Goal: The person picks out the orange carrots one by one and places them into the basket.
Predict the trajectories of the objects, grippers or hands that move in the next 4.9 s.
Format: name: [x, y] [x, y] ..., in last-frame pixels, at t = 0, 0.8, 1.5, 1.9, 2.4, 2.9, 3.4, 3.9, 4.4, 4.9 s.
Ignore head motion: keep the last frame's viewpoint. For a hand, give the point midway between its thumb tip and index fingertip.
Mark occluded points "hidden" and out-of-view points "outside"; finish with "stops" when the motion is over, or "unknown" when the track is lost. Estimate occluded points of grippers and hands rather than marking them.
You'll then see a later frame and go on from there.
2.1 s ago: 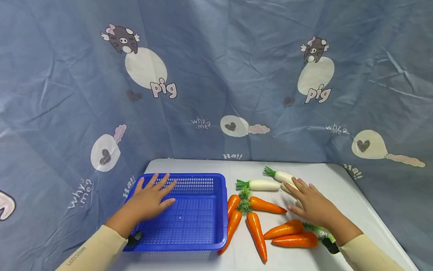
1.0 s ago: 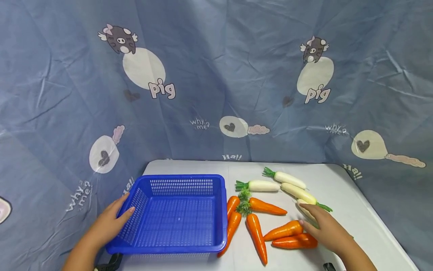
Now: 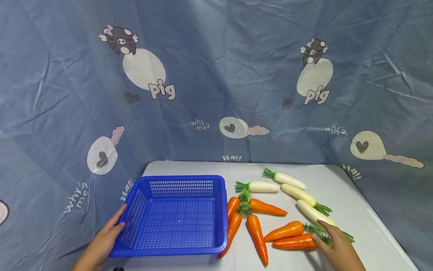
right hand: [308, 227] [316, 241] [308, 242] [305, 237] [303, 235] [304, 235] [304, 234] [304, 235] [303, 232] [295, 228]

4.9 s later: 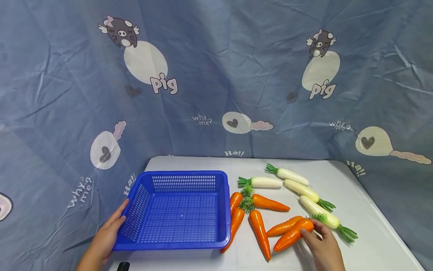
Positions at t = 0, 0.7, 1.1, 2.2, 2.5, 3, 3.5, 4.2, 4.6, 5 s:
orange toy carrot: [294, 235] [282, 232] [272, 231] [258, 223] [253, 220] [245, 217] [232, 216] [216, 217] [209, 214] [201, 211]
right hand: [298, 223] [285, 219] [276, 217] [261, 207] [256, 205] [247, 202] [234, 200] [218, 199] [211, 197] [203, 194]

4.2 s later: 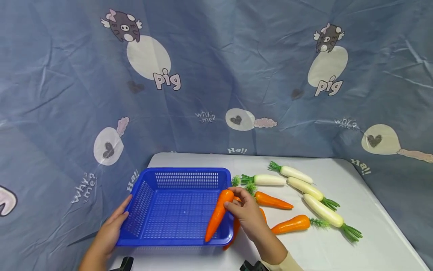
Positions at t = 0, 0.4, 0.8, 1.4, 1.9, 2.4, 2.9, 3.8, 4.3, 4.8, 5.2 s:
orange toy carrot: [219, 214] [212, 211] [204, 208] [194, 204] [188, 201] [180, 196] [176, 193] [161, 195] [160, 203] [160, 208] [157, 213]
right hand: [221, 196] [214, 194] [206, 191] [195, 186] [187, 184] [180, 180] [177, 178] [161, 181] [158, 191] [159, 195] [157, 198]

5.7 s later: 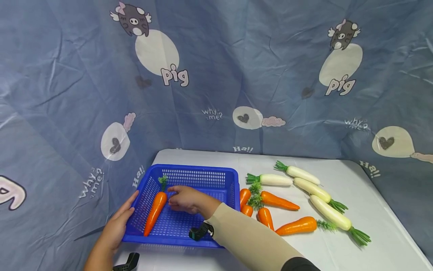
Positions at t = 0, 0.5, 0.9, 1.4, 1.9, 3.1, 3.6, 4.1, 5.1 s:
right hand: [164, 197] [163, 196] [166, 192] [168, 192] [177, 197] [199, 202] [205, 202] [214, 204] [234, 208]

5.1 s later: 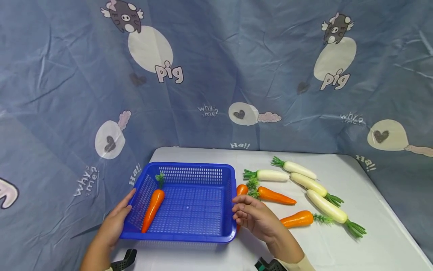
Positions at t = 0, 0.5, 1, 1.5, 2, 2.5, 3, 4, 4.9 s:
right hand: [230, 203] [237, 206] [246, 202] [253, 201] [259, 201] [261, 202] [259, 206] stops

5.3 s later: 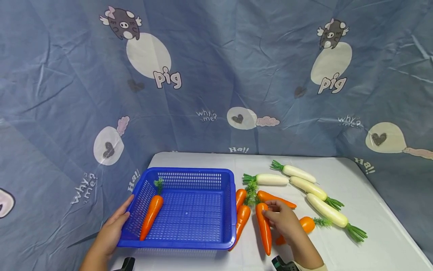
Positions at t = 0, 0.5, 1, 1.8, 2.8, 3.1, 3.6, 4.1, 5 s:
orange toy carrot: [264, 227] [261, 223] [259, 218] [256, 218] [242, 217] [238, 218] [231, 217] [225, 214] [213, 209]
right hand: [258, 207] [257, 203] [256, 199] [253, 197] [238, 197] [234, 197] [229, 196] [224, 193] [212, 189]

